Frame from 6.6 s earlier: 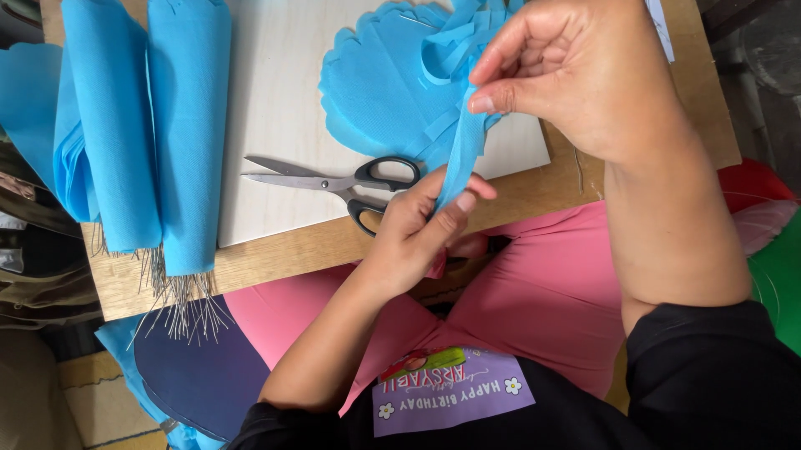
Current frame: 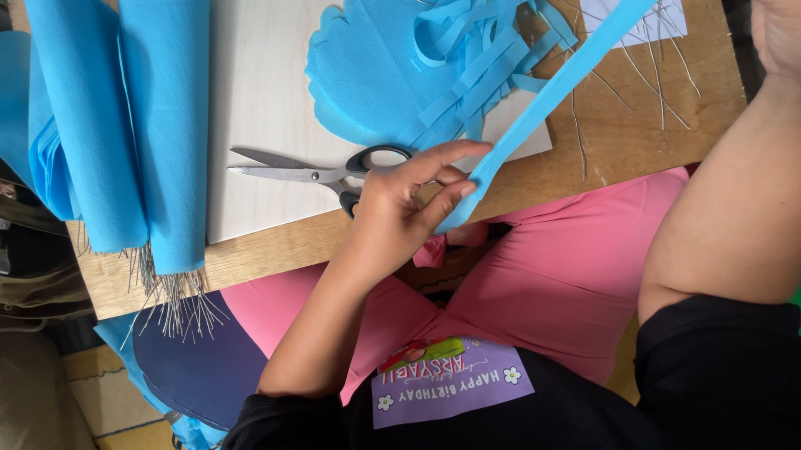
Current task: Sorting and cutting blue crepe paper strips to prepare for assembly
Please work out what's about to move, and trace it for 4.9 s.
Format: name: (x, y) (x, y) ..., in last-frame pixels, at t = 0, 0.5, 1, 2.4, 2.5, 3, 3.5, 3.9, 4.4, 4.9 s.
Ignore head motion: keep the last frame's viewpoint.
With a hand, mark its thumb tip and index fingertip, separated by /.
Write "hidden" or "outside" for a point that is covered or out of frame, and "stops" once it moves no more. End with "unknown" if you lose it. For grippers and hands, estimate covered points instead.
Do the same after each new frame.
long blue crepe paper strip: (544, 103) (498, 162) (475, 191) (445, 196) (452, 196) (438, 162) (449, 139) (451, 130) (485, 148) (491, 142)
left hand: (471, 191)/(484, 155) (447, 200)/(482, 140) (455, 196)/(463, 107) (438, 166)/(442, 159) (448, 170)/(457, 157) (454, 170)/(471, 139) (407, 146)/(488, 167) (437, 168)/(480, 163) (456, 174)/(506, 174) (482, 162)/(514, 177)

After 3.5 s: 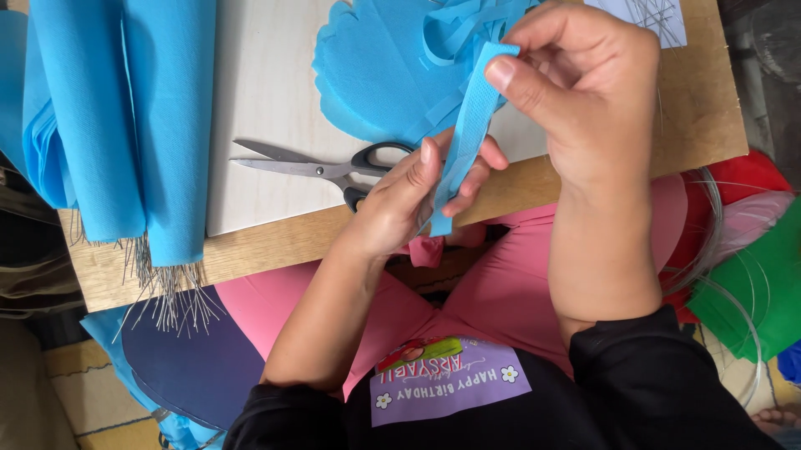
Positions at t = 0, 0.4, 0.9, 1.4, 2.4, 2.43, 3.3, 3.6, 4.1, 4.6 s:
long blue crepe paper strip: (468, 135) (470, 127) (501, 146) (506, 141) (528, 129) (529, 129) (531, 116) (531, 129) (525, 128) (481, 98)
left hand: (431, 140)/(505, 164) (457, 164)/(497, 161) (473, 171)/(519, 174) (499, 160)/(527, 176) (493, 192)/(521, 199) (492, 193)/(520, 200) (478, 188)/(479, 186) (482, 203)/(487, 200) (475, 214)/(477, 209) (416, 168)/(406, 172)
right hand: (490, 59)/(503, 51) (492, 73)/(511, 61) (535, 99)/(544, 90) (525, 111)/(539, 100) (582, 48)/(590, 38) (583, 47)/(591, 38) (596, 39)/(603, 30) (603, 38)/(613, 30) (588, 31)/(593, 26) (559, 14)/(561, 14)

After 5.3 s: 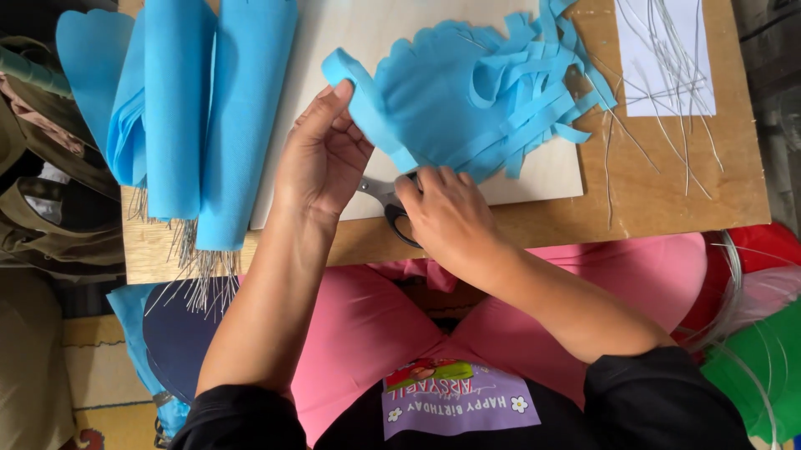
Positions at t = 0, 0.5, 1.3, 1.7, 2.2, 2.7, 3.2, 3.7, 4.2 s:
black-handled scissors: (379, 191) (466, 199) (494, 185) (501, 187) (504, 183) (505, 174) (529, 167) (537, 138) (534, 153)
long blue crepe paper strip: (368, 110) (314, 67) (459, 131) (464, 134) (456, 136) (459, 128) (452, 117) (417, 113) (395, 111)
left hand: (347, 87)/(354, 89) (318, 75)/(317, 107) (475, 135)/(468, 154) (494, 142)/(485, 161) (491, 144)/(486, 163) (508, 138)/(498, 163) (487, 138)/(476, 155) (428, 137)/(421, 137) (397, 131)/(386, 138)
right hand: (427, 204)/(409, 187) (477, 275)/(483, 221) (465, 280)/(473, 200) (474, 277)/(479, 199) (474, 274)/(485, 200) (467, 268)/(487, 192) (504, 236)/(512, 186) (543, 185)/(565, 145) (475, 116)/(474, 107)

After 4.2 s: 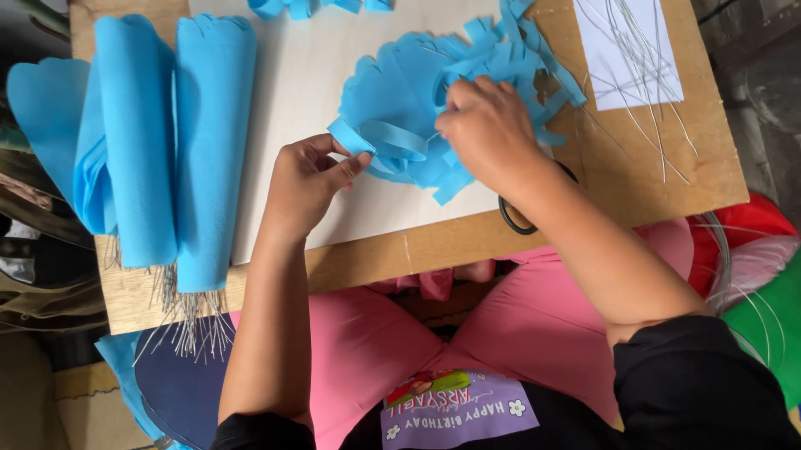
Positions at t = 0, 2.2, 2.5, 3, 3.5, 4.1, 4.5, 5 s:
long blue crepe paper strip: (363, 138) (366, 76) (371, 101) (471, 98) (559, 133) (636, 138) (610, 173) (510, 222)
left hand: (367, 157)/(357, 166) (363, 62)/(371, 75) (346, 97)/(355, 100) (372, 102)/(362, 93) (427, 99)/(428, 91) (564, 184)/(586, 159) (591, 222)/(575, 254) (525, 170)/(559, 211)
right hand: (446, 131)/(443, 123) outside (384, 122)/(353, 47) (503, 94)/(513, 87) (583, 70)/(554, 105) (722, 27)/(614, 79) (674, 90)/(576, 97) (517, 153)/(512, 155)

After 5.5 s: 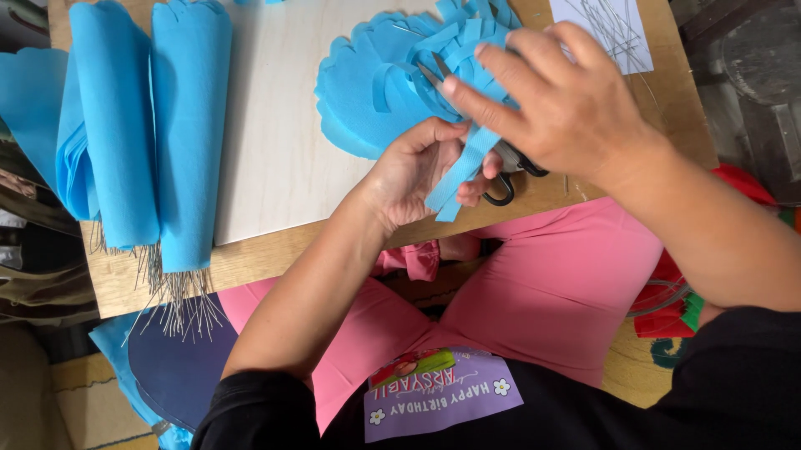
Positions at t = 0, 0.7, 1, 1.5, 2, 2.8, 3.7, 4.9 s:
long blue crepe paper strip: (466, 165) (389, 91) (397, 99) (418, 131) (422, 158) (392, 166) (457, 171) (439, 110)
left hand: (465, 128)/(491, 139) (418, 108)/(419, 51) (420, 112)/(426, 58) (410, 96)/(431, 96) (401, 83)/(422, 48) (368, 56)/(397, 75) (470, 174)/(475, 194) (430, 150)/(444, 170)
right hand: (478, 89)/(452, 84) (442, 178)/(446, 182) (447, 178)/(451, 181) (456, 183)/(461, 176) (450, 189)/(466, 191) (411, 228)/(426, 231) (467, 156)/(476, 150) (462, 40)/(465, 50)

